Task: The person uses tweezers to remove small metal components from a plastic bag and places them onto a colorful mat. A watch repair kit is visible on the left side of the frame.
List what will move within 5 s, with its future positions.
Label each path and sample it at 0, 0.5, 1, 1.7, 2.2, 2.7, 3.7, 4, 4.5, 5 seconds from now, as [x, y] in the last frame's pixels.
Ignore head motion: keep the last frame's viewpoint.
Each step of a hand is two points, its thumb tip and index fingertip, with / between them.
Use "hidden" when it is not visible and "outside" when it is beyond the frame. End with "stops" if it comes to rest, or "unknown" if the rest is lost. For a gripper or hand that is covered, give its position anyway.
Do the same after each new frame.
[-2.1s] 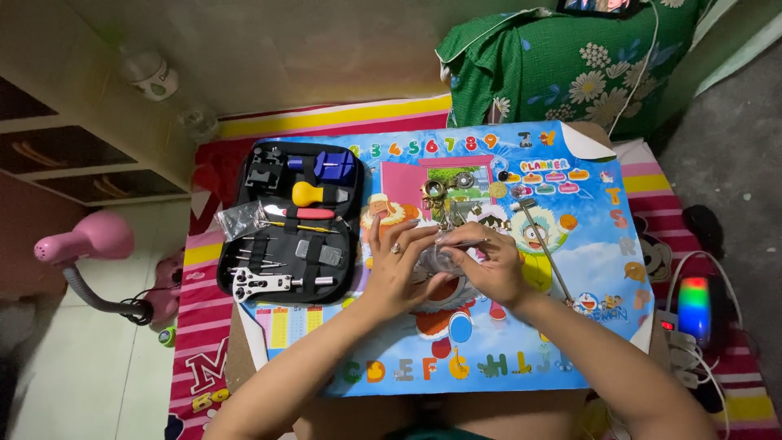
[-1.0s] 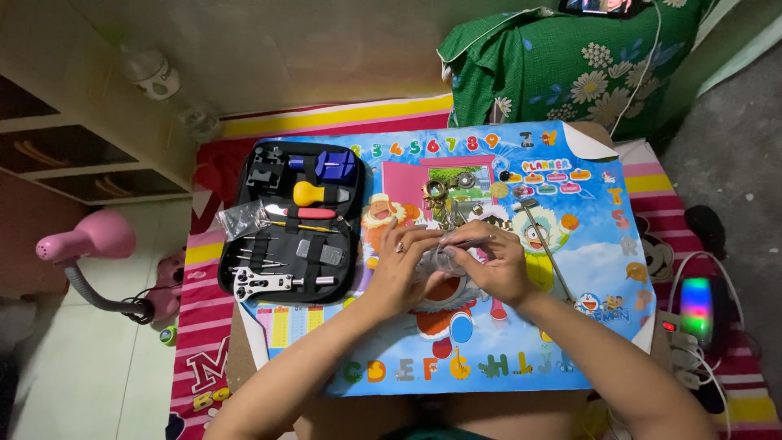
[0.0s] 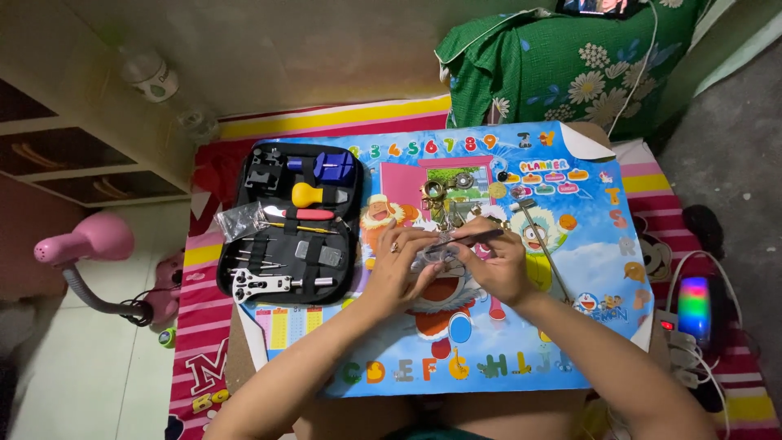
metal tweezers: [468, 240] [469, 243] [468, 242] [463, 248] [466, 250] [467, 247] [466, 246] [467, 249] [494, 232] [492, 210]
small clear plastic container: [434, 258] [434, 256] [434, 254] [433, 261] [430, 264] [429, 259] [428, 255] [427, 254] [424, 251] [409, 234]
left hand: [440, 263]/[439, 240] [437, 261]/[434, 243] [441, 265]/[435, 237] [428, 254]/[435, 248] [418, 252]/[419, 255] [424, 257]/[425, 238] [436, 269]/[433, 232] [432, 267]/[431, 232] [435, 263]/[428, 232] [426, 247]/[413, 224]
right hand: [450, 243]/[450, 237] [455, 248]/[453, 242] [454, 245]/[451, 241] [447, 250]/[443, 246] [449, 256]/[445, 264] [449, 251]/[442, 255] [444, 252]/[442, 250] [446, 254]/[443, 250] [487, 228]/[477, 232] [481, 209]/[480, 207]

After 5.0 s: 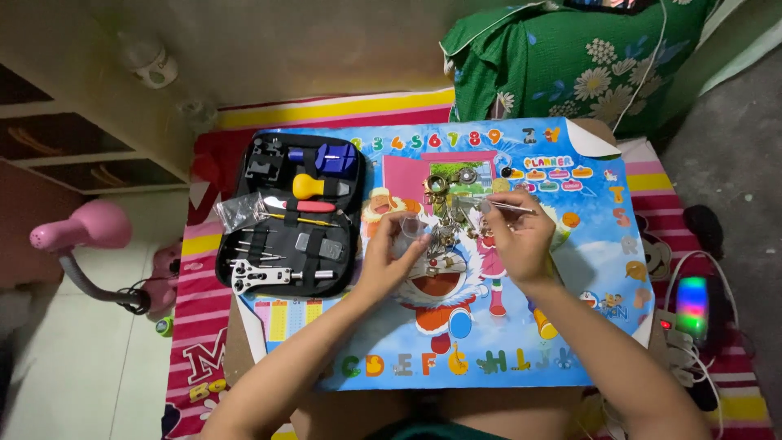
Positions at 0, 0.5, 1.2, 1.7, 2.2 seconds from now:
metal tweezers: [499, 205] [506, 185] [491, 194] [491, 210] [481, 224]
small clear plastic container: [413, 227] [420, 234] [420, 235] [420, 236] [417, 243]
left hand: [430, 241]/[417, 217] [439, 251]/[422, 220] [438, 251]/[424, 223] [438, 253]/[426, 225] [438, 254]/[429, 229]
right hand: [486, 203]/[486, 201] [494, 183]/[494, 179] [481, 195]/[478, 192] [485, 209]/[482, 210] [471, 225]/[468, 228]

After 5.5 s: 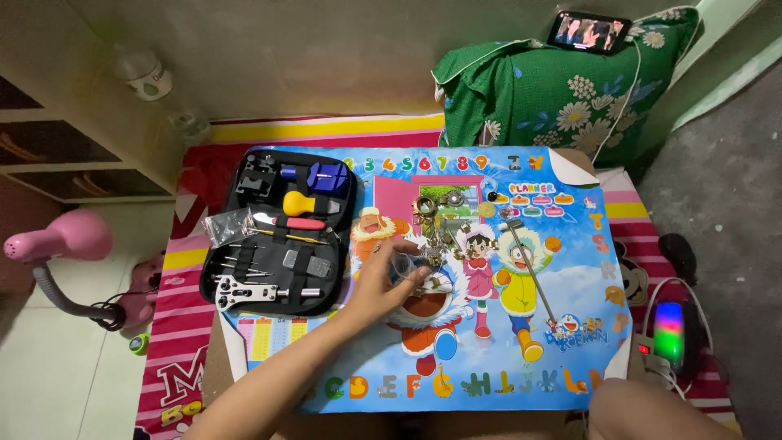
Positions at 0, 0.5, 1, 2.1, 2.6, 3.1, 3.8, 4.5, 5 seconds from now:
metal tweezers: hidden hidden hidden hidden hidden [549, 227] [479, 236] [485, 236] [485, 234]

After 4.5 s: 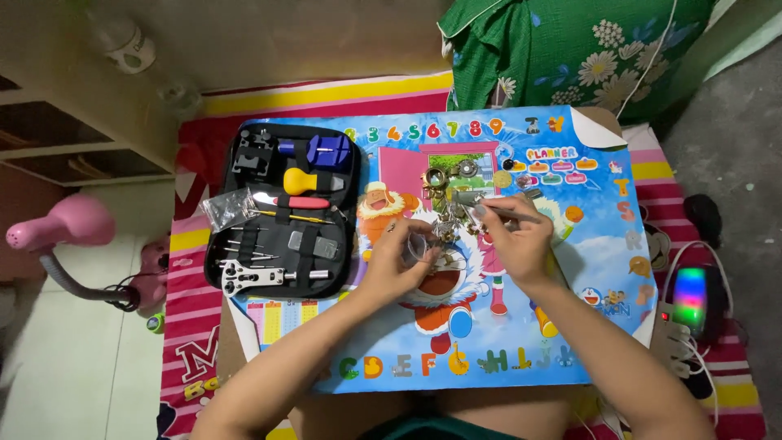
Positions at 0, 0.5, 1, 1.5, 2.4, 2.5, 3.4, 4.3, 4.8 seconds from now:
metal tweezers: [501, 213] [501, 210] [470, 243] [467, 221] [473, 227] [478, 226] [449, 230] [445, 255] [465, 242]
small clear plastic container: [418, 244] [419, 246] [418, 243] [412, 242] [412, 241] [412, 240] [388, 230] [400, 236] [402, 235]
left hand: [437, 252]/[433, 231] [436, 253]/[433, 232] [436, 251]/[432, 231] [435, 250]/[431, 232] [434, 247]/[429, 231] [433, 247]/[428, 230] [413, 228]/[405, 222] [419, 237]/[415, 225] [419, 238]/[415, 226]
right hand: [476, 207]/[476, 205] [478, 203]/[478, 202] [460, 242]/[460, 242] [454, 215]/[450, 204] [466, 221]/[458, 217] [473, 222]/[466, 218] [447, 225]/[442, 221] [445, 254]/[444, 253] [469, 244]/[469, 241]

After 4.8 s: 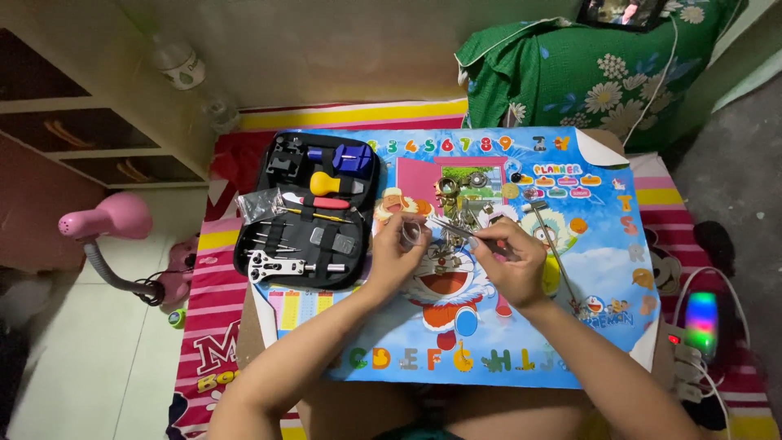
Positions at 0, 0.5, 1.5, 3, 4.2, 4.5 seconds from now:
metal tweezers: [470, 237] [477, 238] [500, 206] [496, 216] stops
right hand: [474, 239]/[474, 236] [482, 240]/[482, 237] [497, 208]/[502, 205] [481, 217]/[479, 214] stops

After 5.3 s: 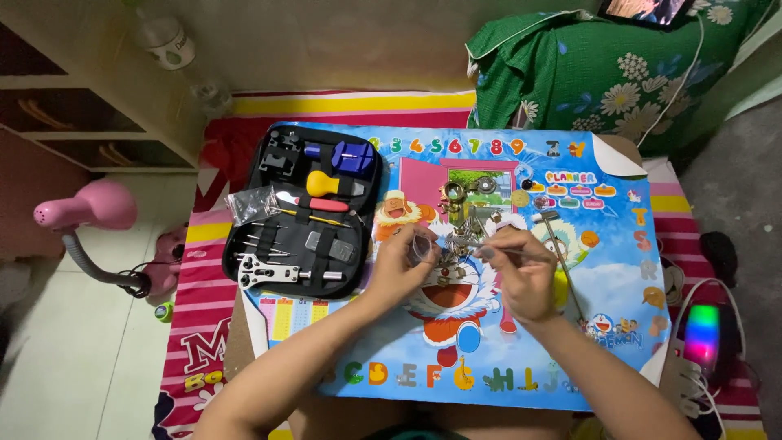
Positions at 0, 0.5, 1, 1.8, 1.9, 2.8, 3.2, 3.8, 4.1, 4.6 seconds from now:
metal tweezers: [497, 248] [541, 222] [517, 227] [503, 246] [513, 241] [494, 244] [502, 242] [493, 232] [495, 236] [494, 246]
right hand: [486, 246]/[486, 247] [521, 218]/[523, 219] [500, 222]/[502, 226] [492, 241]/[491, 244] [500, 233]/[501, 238] [482, 237]/[482, 235] [480, 233]/[478, 234] [477, 228]/[478, 224] [480, 231]/[480, 227] [479, 238]/[483, 237]

